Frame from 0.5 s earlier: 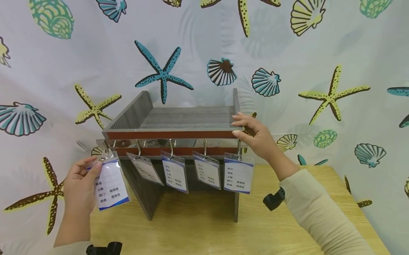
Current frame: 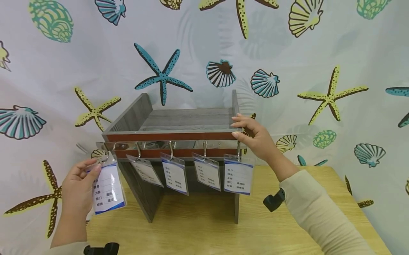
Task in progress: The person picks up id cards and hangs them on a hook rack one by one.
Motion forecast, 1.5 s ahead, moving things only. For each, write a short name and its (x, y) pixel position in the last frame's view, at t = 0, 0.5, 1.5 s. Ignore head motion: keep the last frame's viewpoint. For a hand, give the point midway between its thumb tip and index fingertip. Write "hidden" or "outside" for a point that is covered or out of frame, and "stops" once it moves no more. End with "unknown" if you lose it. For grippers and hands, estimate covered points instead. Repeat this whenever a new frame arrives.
blue and white ID card in clear sleeve: (107, 186) (106, 186) (112, 180)

